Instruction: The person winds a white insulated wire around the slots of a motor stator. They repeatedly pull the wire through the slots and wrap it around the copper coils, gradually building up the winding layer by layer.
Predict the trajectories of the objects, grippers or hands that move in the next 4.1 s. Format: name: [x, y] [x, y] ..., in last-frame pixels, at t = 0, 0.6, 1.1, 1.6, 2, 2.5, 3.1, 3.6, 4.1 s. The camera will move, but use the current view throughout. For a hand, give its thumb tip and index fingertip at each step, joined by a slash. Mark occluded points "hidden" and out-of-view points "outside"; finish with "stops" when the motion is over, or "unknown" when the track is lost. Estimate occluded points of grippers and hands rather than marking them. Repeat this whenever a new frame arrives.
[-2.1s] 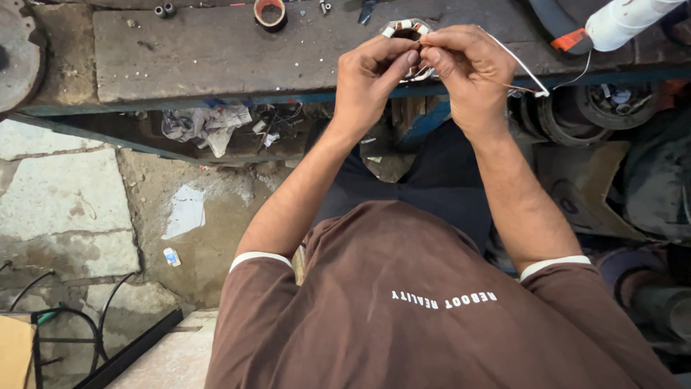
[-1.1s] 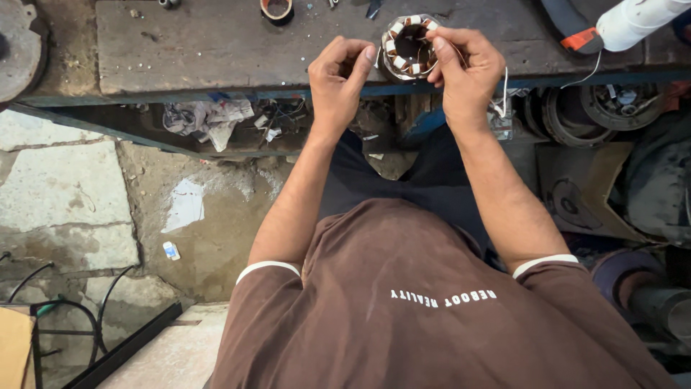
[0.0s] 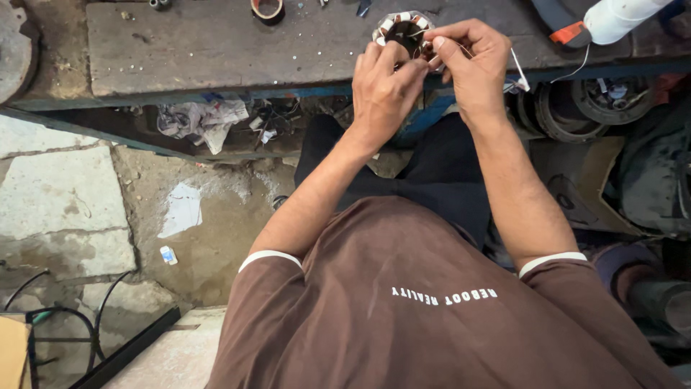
white wire with copper tip: [518, 68] [516, 48] [472, 16] [463, 15] [415, 55] [414, 53] [404, 74] [397, 79] [402, 98]
left hand: [422, 73]/[423, 63] [407, 78]/[407, 68] [408, 68]/[403, 59] [425, 35]/[424, 22] [420, 50]/[418, 40] [417, 54]/[414, 45] [409, 55]/[403, 41] [397, 64]/[390, 15] [411, 103]/[370, 36]
right hand: [438, 39]/[433, 38] [428, 37]/[425, 36] [414, 47]/[417, 44] [415, 54]/[422, 39] [475, 126]/[489, 116] [429, 78]/[424, 86] [430, 70]/[429, 66] [433, 90]/[433, 86] [427, 82]/[429, 75]

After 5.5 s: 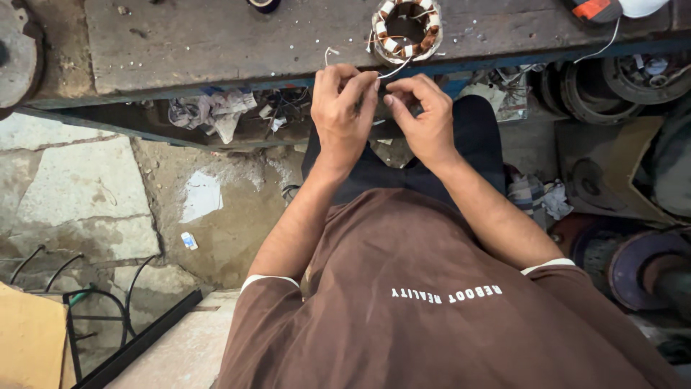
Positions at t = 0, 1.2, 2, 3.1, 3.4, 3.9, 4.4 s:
white wire with copper tip: [392, 71] [407, 77] [396, 89] [416, 72] [415, 70] [414, 71] [393, 91]
left hand: [375, 84]/[370, 73] [399, 121]/[399, 113] [390, 47]/[382, 43] [406, 37]/[398, 31] [405, 33]/[400, 32] [413, 54]/[402, 35] [388, 57]/[376, 70]
right hand: [389, 100]/[393, 89] [400, 88]/[405, 98] [408, 80]/[418, 86] [428, 78]/[434, 83] [420, 73]/[433, 66] [415, 65]/[421, 58] [413, 75]/[410, 63]

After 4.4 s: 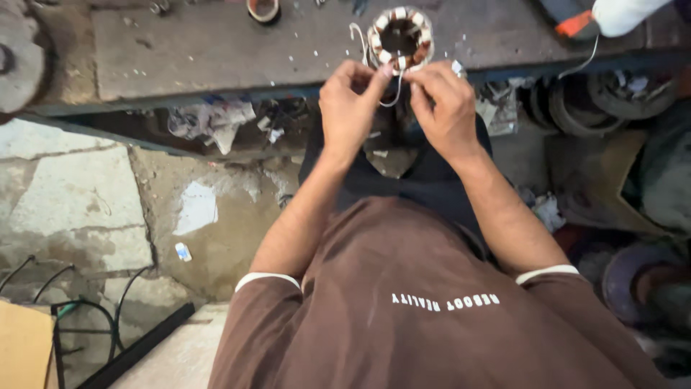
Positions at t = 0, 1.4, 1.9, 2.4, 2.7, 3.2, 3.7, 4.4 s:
white wire with copper tip: [393, 100] [386, 83] [407, 20] [409, 71] [408, 68] [416, 98] [416, 102] [451, 114]
left hand: [388, 69]/[376, 81] [390, 73]/[386, 83] [402, 23]/[418, 4] [410, 49]/outside [398, 54]/[402, 5] [388, 58]/[388, 33] [398, 57]/[396, 47] [392, 62]/[394, 49]
right hand: [412, 85]/[409, 75] [412, 122]/[419, 116] [429, 134]/[432, 129] [448, 144]/[451, 140] [461, 148]/[464, 145] [443, 191]/[442, 189] [444, 197]/[445, 196] [597, 211]/[592, 208]

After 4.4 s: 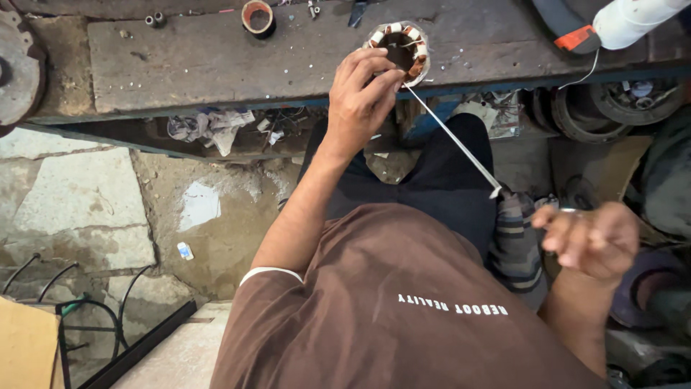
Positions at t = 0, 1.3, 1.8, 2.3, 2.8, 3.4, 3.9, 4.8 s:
white wire with copper tip: [453, 138] [427, 142] [395, 124] [430, 122] [423, 137] [420, 146] [430, 112] [424, 99]
left hand: [396, 84]/[398, 73] [407, 80]/[402, 70] [428, 178]/[431, 168] [410, 162]/[405, 156] [409, 137]/[403, 133] [420, 138]/[412, 136] [408, 88]/[403, 70] [400, 85]/[401, 73]
right hand: [595, 241]/[590, 238] [448, 212]/[441, 214] [444, 178]/[445, 173] [435, 175]/[437, 169] [465, 139]/[465, 133] [445, 113]/[445, 104] [447, 43]/[447, 34] [421, 41]/[418, 36]

